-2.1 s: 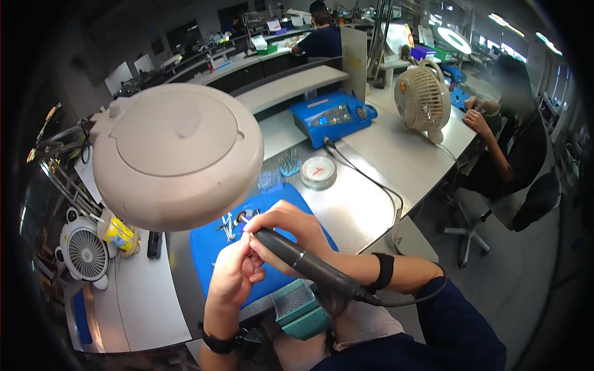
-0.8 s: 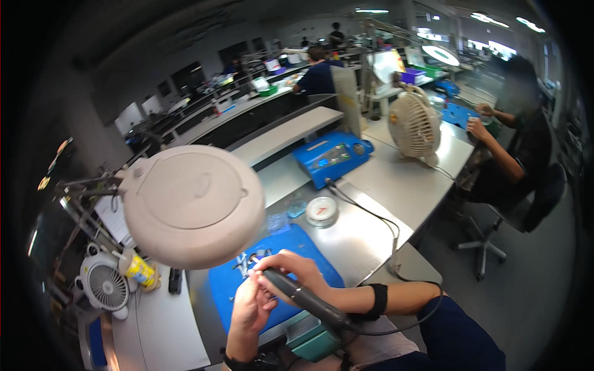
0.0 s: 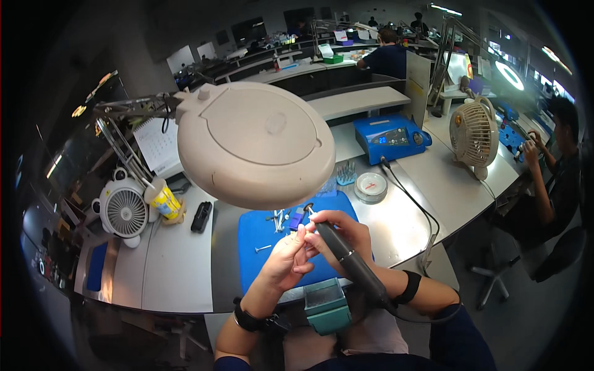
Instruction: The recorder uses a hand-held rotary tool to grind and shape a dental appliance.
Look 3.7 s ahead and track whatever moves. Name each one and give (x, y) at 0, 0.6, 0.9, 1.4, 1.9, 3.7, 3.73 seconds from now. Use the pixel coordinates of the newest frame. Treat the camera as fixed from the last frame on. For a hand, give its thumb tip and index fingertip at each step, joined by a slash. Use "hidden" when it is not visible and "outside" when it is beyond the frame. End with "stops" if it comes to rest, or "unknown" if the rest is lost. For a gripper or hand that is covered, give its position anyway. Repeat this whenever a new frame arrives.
dark gray rotary handpiece: (351, 261) (349, 262) (372, 259) (366, 260) (359, 258) (362, 256) (363, 256)
small single dental crown: (303, 227) (304, 234) (308, 236) (309, 238) (312, 233) stops
right hand: (311, 237)/(314, 220) (310, 241)/(314, 221) (324, 242)/(323, 234) (320, 242)/(320, 240) (323, 239)/(321, 235) (330, 234)/(324, 227) (330, 234)/(324, 228)

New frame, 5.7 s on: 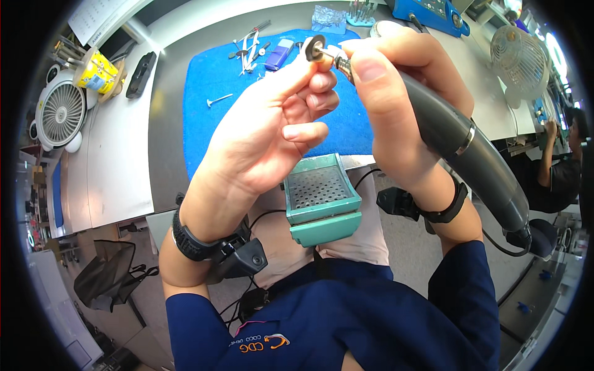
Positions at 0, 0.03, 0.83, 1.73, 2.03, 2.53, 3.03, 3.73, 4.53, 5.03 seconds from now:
dark gray rotary handpiece: (459, 139) (459, 139) (457, 140) (462, 135) (456, 138) (456, 138) (448, 136) (443, 116) (462, 151) (464, 148)
small single dental crown: (321, 61) (320, 62) (319, 65) (321, 59) (318, 62) (322, 59) (329, 61) (336, 63) (326, 64) (328, 62)
left hand: (303, 52)/(326, 67) (304, 52)/(326, 67) (301, 52)/(326, 68) (310, 47)/(332, 65) (303, 55)/(330, 63) (306, 56)/(332, 70) (313, 50)/(329, 82) (328, 45)/(343, 77) (310, 65)/(335, 74) (310, 63)/(326, 79)
right hand: (363, 64)/(361, 47) (363, 65)/(361, 47) (363, 60)/(354, 52) (389, 40)/(373, 34) (374, 54)/(369, 43) (368, 64)/(367, 60) (378, 72)/(371, 74) (385, 65)/(383, 70) (372, 72)/(375, 65) (372, 71)/(374, 57)

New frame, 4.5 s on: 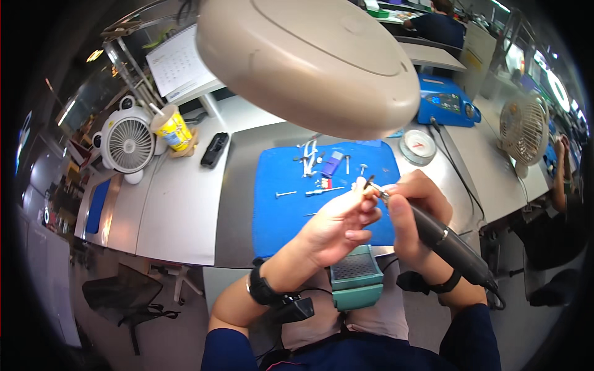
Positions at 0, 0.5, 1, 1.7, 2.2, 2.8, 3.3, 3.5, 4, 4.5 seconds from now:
dark gray rotary handpiece: (440, 238) (442, 236) (441, 225) (461, 170) (457, 147) (452, 146) (468, 155) (425, 183) (417, 226) (425, 252)
small single dental crown: (368, 191) (370, 191) (366, 186) (344, 212) (344, 215) (344, 215) (344, 215) (344, 215) hidden hidden
white multi-tooth dental bridge: hidden hidden hidden (353, 192) (352, 190) (350, 197) (358, 180) (358, 179) (357, 194) (358, 206)
left hand: (359, 187)/(373, 193) (359, 186)/(368, 197) (353, 177)/(361, 188) (343, 205)/(340, 206) (354, 197)/(352, 183) (344, 196)/(343, 190) (349, 174)/(351, 167) (350, 173)/(353, 163) (345, 176)/(364, 181) (351, 175)/(373, 192)
right hand: (392, 199)/(394, 195) (392, 198)/(394, 191) (397, 183)/(396, 173) (423, 137)/(413, 136) (432, 131)/(432, 133) (427, 138)/(428, 140) (441, 128)/(435, 129) (391, 158)/(386, 147) (372, 198)/(383, 174) (380, 218)/(383, 208)

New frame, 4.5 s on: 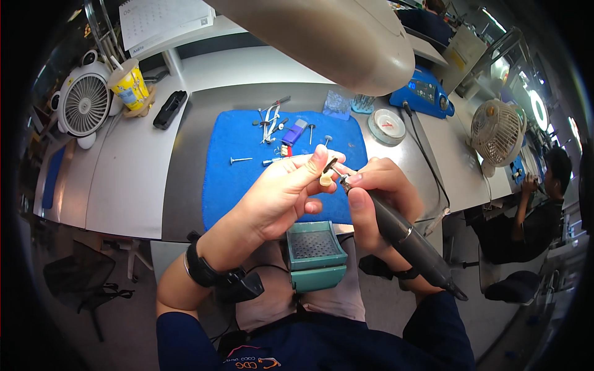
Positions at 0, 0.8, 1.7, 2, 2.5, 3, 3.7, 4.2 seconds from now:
dark gray rotary handpiece: (402, 235) (396, 234) (387, 205) (390, 199) (403, 191) (405, 176) (397, 208) (390, 199)
white multi-tooth dental bridge: (326, 177) (325, 177) (332, 158) hidden hidden hidden hidden hidden
left hand: (322, 141)/(343, 163) (320, 145)/(336, 164) (317, 155)/(326, 149) (320, 169)/(326, 159) (315, 169)/(316, 152) (284, 156)/(281, 137) (285, 177)/(283, 154) (283, 174)/(283, 159)
right hand: (351, 192)/(357, 180) (345, 188)/(354, 181) (342, 171)/(354, 152) (347, 166)/(352, 149) (348, 162)/(355, 141) (326, 145)/(326, 138) (330, 171)/(344, 155) (331, 162)/(344, 151)

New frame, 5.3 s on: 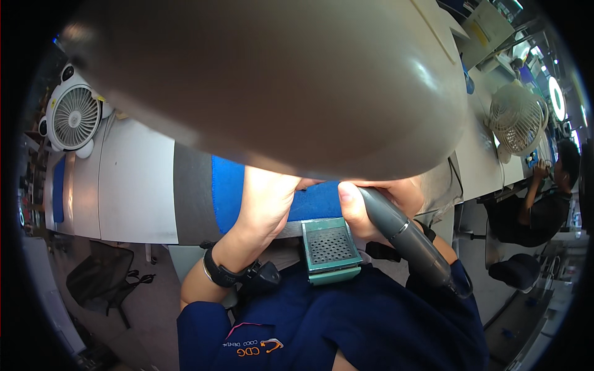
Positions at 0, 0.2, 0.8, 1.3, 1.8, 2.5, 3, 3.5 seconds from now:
dark gray rotary handpiece: (402, 232) (399, 232) (417, 214) (403, 233) (397, 234) (396, 238) (402, 226) (413, 237)
left hand: (307, 153)/(306, 137) (302, 153)/(302, 134) (290, 148)/(299, 137) (311, 156)/(316, 138) (304, 156)/(312, 143) (305, 156)/(313, 144) (305, 161)/(309, 148) (326, 194)/(323, 182)
right hand: (346, 186)/(350, 173) (343, 184)/(348, 175) (368, 163)/(380, 158) (345, 190)/(354, 175) (342, 189)/(347, 174) (340, 191)/(348, 177) (337, 183)/(363, 162) (351, 194)/(386, 171)

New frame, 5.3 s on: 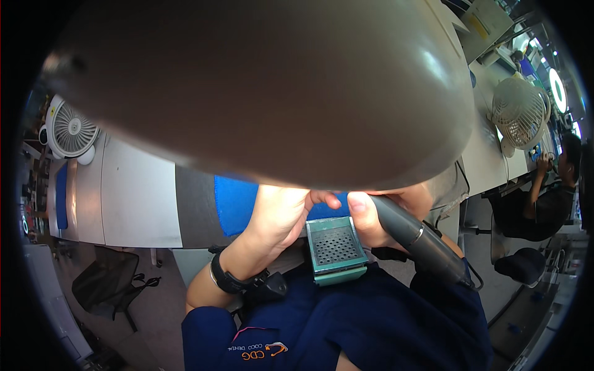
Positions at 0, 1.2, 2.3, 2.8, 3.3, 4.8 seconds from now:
dark gray rotary handpiece: (416, 237) (424, 221) (434, 216) (431, 220) (474, 118) (441, 110)
white multi-tooth dental bridge: hidden (323, 186) (326, 195) (328, 190) (340, 171) (321, 167)
left hand: (318, 163)/(327, 157) (318, 160)/(331, 162) (325, 170)/(334, 169) (323, 163)/(333, 163) (316, 150)/(326, 142) (298, 145)/(315, 143)
right hand: (353, 191)/(363, 182) (357, 188)/(365, 180) (360, 194)/(372, 185) (361, 191)/(371, 183) (444, 83)/(434, 90) (414, 94)/(416, 99)

